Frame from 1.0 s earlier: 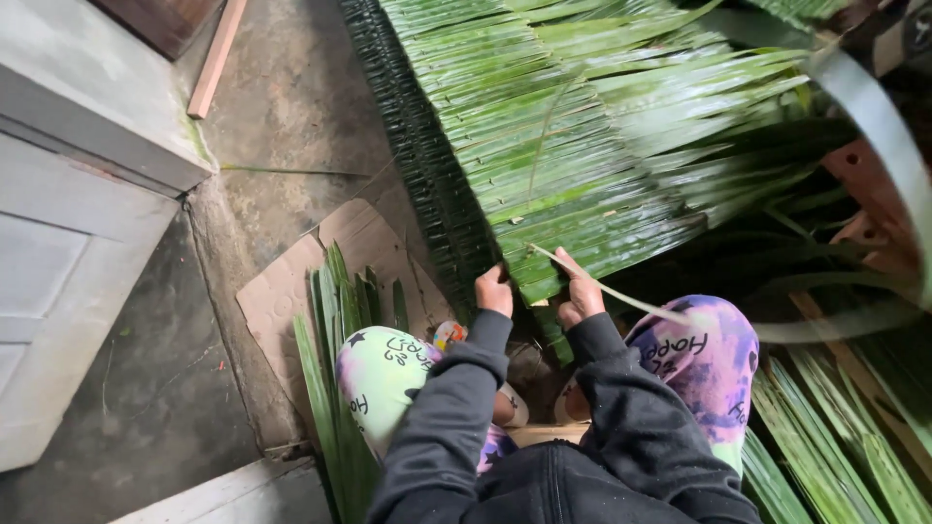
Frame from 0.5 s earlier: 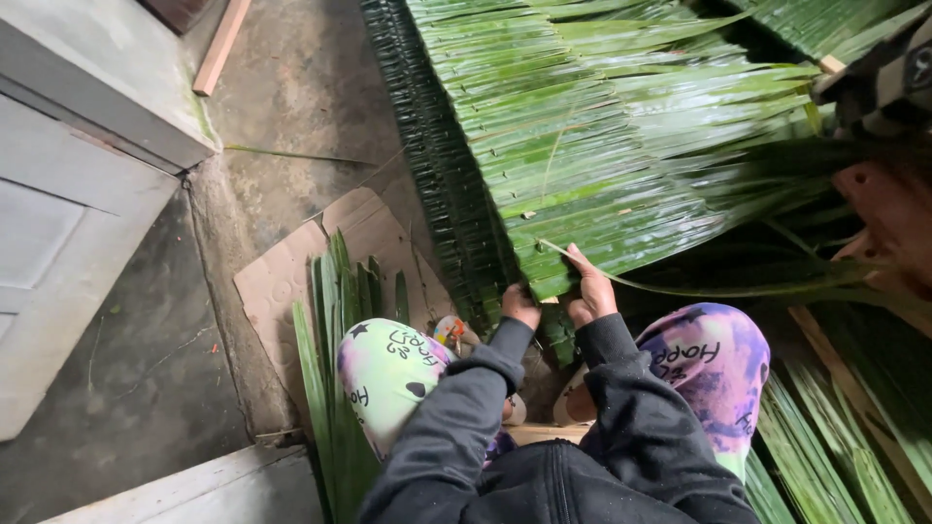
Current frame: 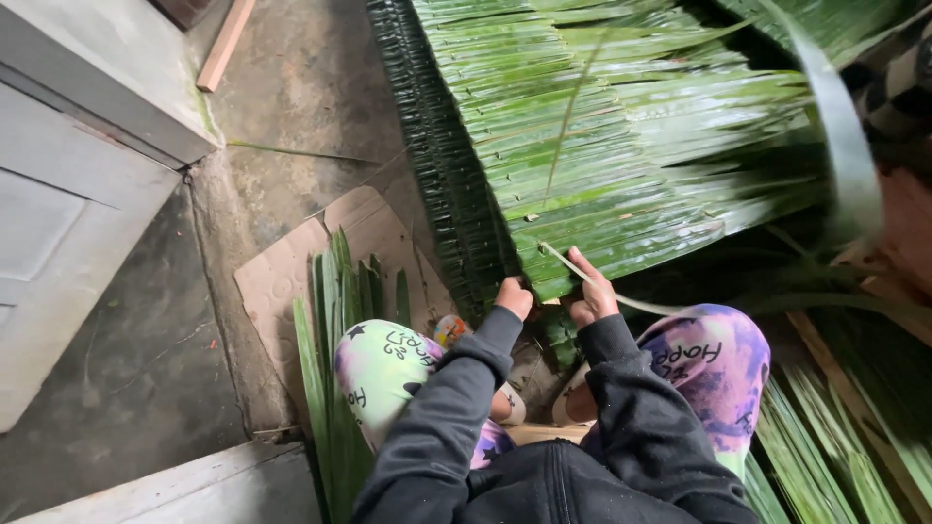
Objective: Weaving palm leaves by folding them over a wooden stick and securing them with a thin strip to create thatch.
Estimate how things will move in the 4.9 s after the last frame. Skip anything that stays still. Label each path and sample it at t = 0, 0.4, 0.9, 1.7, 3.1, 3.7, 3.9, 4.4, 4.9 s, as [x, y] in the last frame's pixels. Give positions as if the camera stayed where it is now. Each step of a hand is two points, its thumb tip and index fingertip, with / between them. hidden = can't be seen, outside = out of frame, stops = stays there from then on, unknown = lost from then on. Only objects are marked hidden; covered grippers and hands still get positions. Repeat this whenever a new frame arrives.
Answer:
woven palm leaf thatch panel: [585, 131] [584, 133] [583, 136] [584, 137] [580, 137] [577, 139] [581, 140] [578, 141] [572, 153]
thin pale binding strip: [626, 300] [568, 263] [629, 295] [627, 302] [619, 280] [604, 295] stops
left hand: [529, 293]/[527, 276] [522, 277]/[525, 270] [533, 264]/[536, 262] [543, 267]/[546, 264] [536, 274]/[541, 271] [523, 273]/[526, 273] [515, 276]/[516, 273] [544, 276]/[544, 277] [545, 275]/[547, 289]
right hand: [568, 238]/[569, 251] [566, 241]/[564, 254] [570, 242]/[569, 255] [566, 245]/[565, 258] [563, 250]/[568, 253] [562, 253]/[568, 258] [565, 256]/[572, 266] [563, 258]/[571, 267] [561, 257]/[562, 271]

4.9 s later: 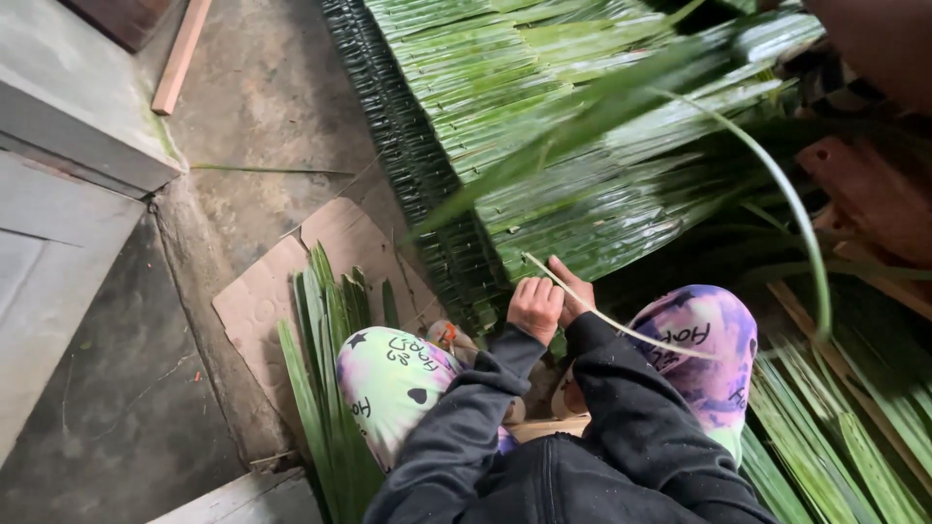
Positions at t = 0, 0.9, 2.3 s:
woven palm leaf thatch panel: [553, 153] [527, 137] [553, 138]
left hand: [537, 280]/[540, 293] [537, 282]/[539, 295] [516, 220]/[503, 199]
right hand: [549, 257]/[552, 271] [565, 270]/[566, 272] [522, 275]/[533, 278]

